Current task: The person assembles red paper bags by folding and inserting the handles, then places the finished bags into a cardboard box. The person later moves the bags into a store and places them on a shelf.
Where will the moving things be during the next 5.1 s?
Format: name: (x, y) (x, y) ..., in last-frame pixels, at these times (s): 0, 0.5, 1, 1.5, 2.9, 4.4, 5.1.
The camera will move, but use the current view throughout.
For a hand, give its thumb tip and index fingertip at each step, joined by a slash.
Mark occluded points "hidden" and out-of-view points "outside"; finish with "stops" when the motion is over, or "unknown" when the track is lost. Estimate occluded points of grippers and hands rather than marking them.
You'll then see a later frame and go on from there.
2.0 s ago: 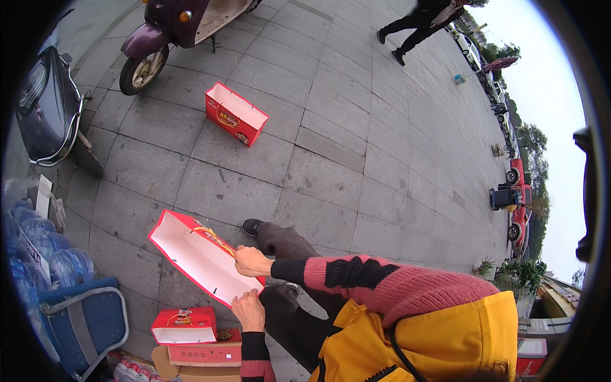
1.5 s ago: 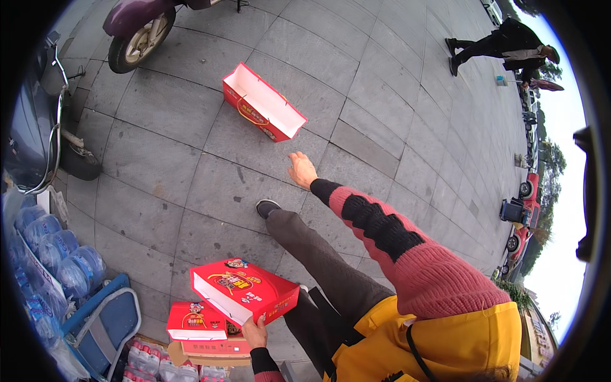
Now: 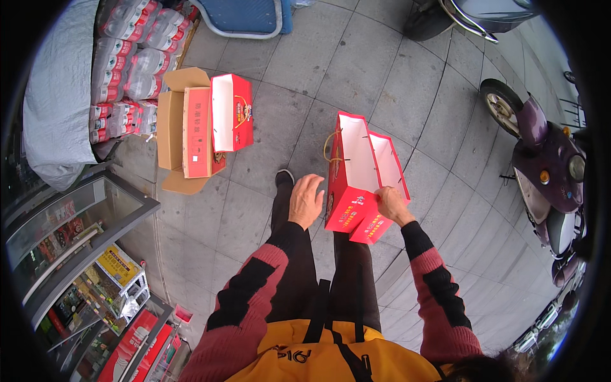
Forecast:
red paper gift bag: (351, 174) (337, 150) (356, 123) (222, 176) (169, 263) (100, 287) (73, 257)
red paper gift bag: (387, 186) (354, 215) (397, 189) (284, 151) (135, 230) (105, 279) (65, 242)
red paper gift bag: (232, 113) (233, 115) (229, 131) (207, 202) (242, 368) (141, 300) (88, 257)
left hand: (320, 193)/(319, 181) (243, 153)/(236, 146) (202, 159)/(211, 162) (224, 218)/(224, 222) (277, 369)/(272, 368) (134, 301)/(136, 302) (83, 261)/(84, 262)
right hand: (379, 202)/(377, 200) (361, 186)/(373, 191) (394, 141)/(401, 144) (267, 209)/(273, 196) (170, 247)/(155, 240) (97, 286)/(96, 280) (67, 244)/(67, 243)

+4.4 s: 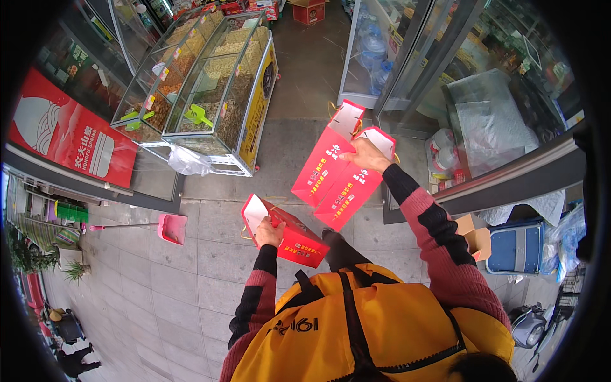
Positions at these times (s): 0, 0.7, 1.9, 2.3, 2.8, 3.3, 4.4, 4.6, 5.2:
red paper gift bag: (327, 155) (290, 49) (342, 15) (311, 5) (235, 10) (196, 17) (151, 47) (148, 56) (146, 68)
red paper gift bag: (357, 181) (312, 30) (361, 20) (327, 6) (249, 1) (207, 7) (158, 38) (155, 48) (153, 60)
red paper gift bag: (286, 234) (308, 80) (296, 0) outside (224, 9) (184, 22) (132, 62) (134, 64) (139, 73)
left hand: (283, 222)/(269, 219) (306, 77)/(296, 76) outside outside (220, 6)/(215, 9) (180, 23)/(175, 26) (130, 65)/(128, 66) (132, 69)/(131, 69) (143, 77)/(144, 78)
right hand: (343, 156)/(348, 151) (327, 43)/(330, 44) (352, 19)/(356, 18) (316, 4)/(319, 3) outside (208, 6)/(209, 5) (156, 43)/(156, 43) (151, 53)/(152, 53) (149, 68)/(150, 68)

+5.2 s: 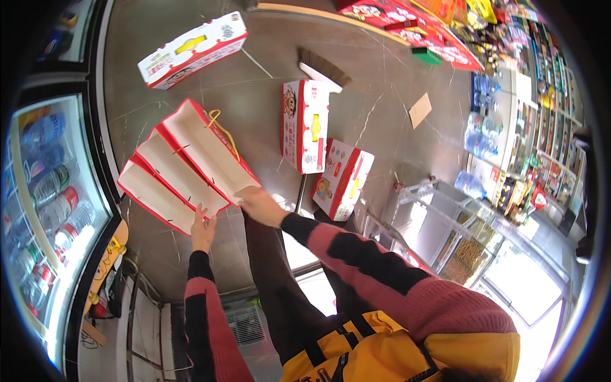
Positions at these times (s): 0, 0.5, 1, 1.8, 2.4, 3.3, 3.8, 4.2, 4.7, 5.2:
red paper gift bag: (212, 150) (231, 125) stops
broom with metal handle: (304, 181) (304, 181) (335, 131) (441, 238) (406, 290) (386, 298) (404, 289) (425, 286) (508, 196) (465, 81)
left hand: (212, 217)/(199, 204) (268, 264)/(249, 249) (268, 256)/(253, 241) (235, 271)/(227, 256) (229, 282)/(221, 266) (218, 269)/(212, 254) (220, 269)/(215, 256) (241, 262)/(235, 252) (259, 268)/(243, 260) (258, 277)/(244, 271)
right hand: (245, 202)/(242, 195) (324, 149)/(324, 150) (311, 150)/(314, 153) (378, 228)/(365, 232) (351, 261)/(340, 266) (350, 289)/(348, 288) (367, 288)/(360, 288) (392, 282)/(384, 285) (414, 233)/(403, 228) (299, 127)/(299, 132)

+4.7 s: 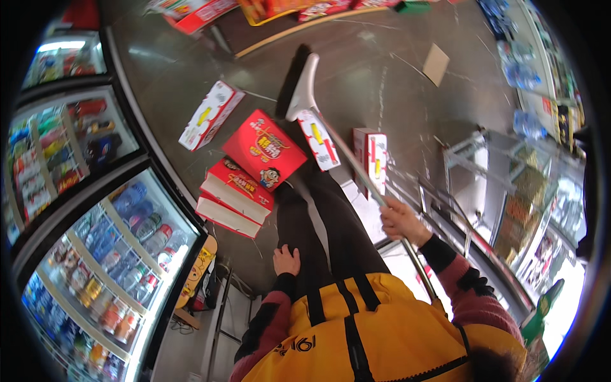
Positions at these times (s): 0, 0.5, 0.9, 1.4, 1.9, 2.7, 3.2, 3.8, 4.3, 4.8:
broom with metal handle: (363, 177) (217, 174) (239, 180) (365, 199) (449, 257) (478, 212) (464, 199) (440, 205) hidden hidden
left hand: (296, 249)/(286, 245) (297, 256)/(289, 254) (295, 259)/(288, 255) (282, 262)/(277, 257) (273, 256)/(266, 250) (292, 257)/(282, 253) (289, 267)/(281, 264) (256, 268)/(252, 266) (250, 211)/(242, 214) (239, 222)/(237, 219)
right hand: (381, 208)/(373, 205) (260, 162)/(261, 165) (307, 174)/(307, 178) (379, 185)/(379, 189) (440, 247)/(442, 250) (468, 211)/(468, 210) (471, 207)/(471, 205) (347, 224)/(349, 224) (320, 145)/(323, 142) (324, 122)/(329, 127)

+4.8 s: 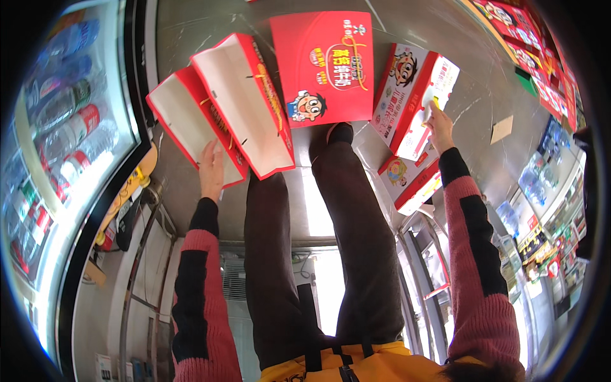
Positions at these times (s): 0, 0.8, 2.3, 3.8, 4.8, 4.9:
red paper gift bag: (244, 103) (244, 103) (244, 103) (244, 103) (316, 69) (337, 84)
red paper gift bag: (323, 69) (323, 69) (323, 69) (307, 70) (439, 91) (431, 80)
red paper gift bag: (196, 129) (137, 180) (137, 180) (208, 131) (218, 119) (218, 119)
white and red milk carton: (414, 101) (258, 231) (175, 145) (206, 134) stops
left hand: (217, 149)/(214, 142) (242, 248)/(259, 230) (183, 203)/(208, 193) (247, 192)/(247, 184) (320, 114)/(314, 110) (329, 114)/(328, 108)
right hand: (431, 101)/(430, 110) (267, 302)/(272, 303) (173, 165)/(189, 169) (359, 68)/(346, 73) (451, 148)/(455, 143) (445, 178)/(450, 179)

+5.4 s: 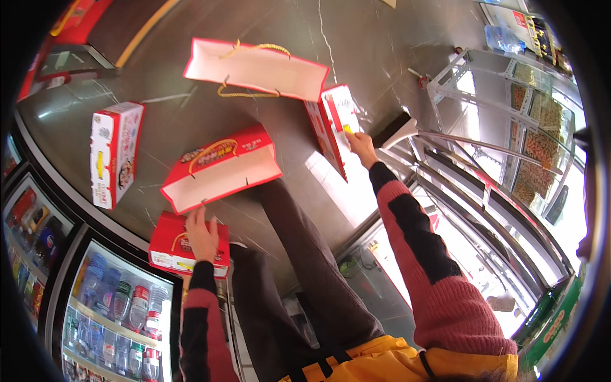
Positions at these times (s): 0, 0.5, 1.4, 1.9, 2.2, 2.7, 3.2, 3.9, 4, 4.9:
white and red milk carton: (334, 129) (364, 187) (255, 70) (229, 71) (229, 75) (180, 102) stops
white and red milk carton: (116, 154) (116, 154) (116, 154) (116, 154) (116, 154) (116, 154) (116, 154) (123, 153) (123, 157) (188, 227)
left hand: (212, 219)/(203, 207) (245, 270)/(237, 261) (277, 239)/(268, 239) (279, 235)/(270, 235) (275, 238)/(269, 239) (272, 245)/(267, 245) (255, 259)/(252, 259) (259, 256)/(258, 259) (261, 253)/(261, 256) (266, 244)/(264, 247)
right hand: (345, 131)/(348, 143) (396, 184)/(404, 194) (304, 52)/(329, 65) (258, 54)/(276, 60) (249, 68)/(264, 73) (227, 106)/(226, 105) (126, 148)/(123, 148) (121, 161)/(124, 148) (119, 165)/(125, 148) (207, 241)/(226, 235)

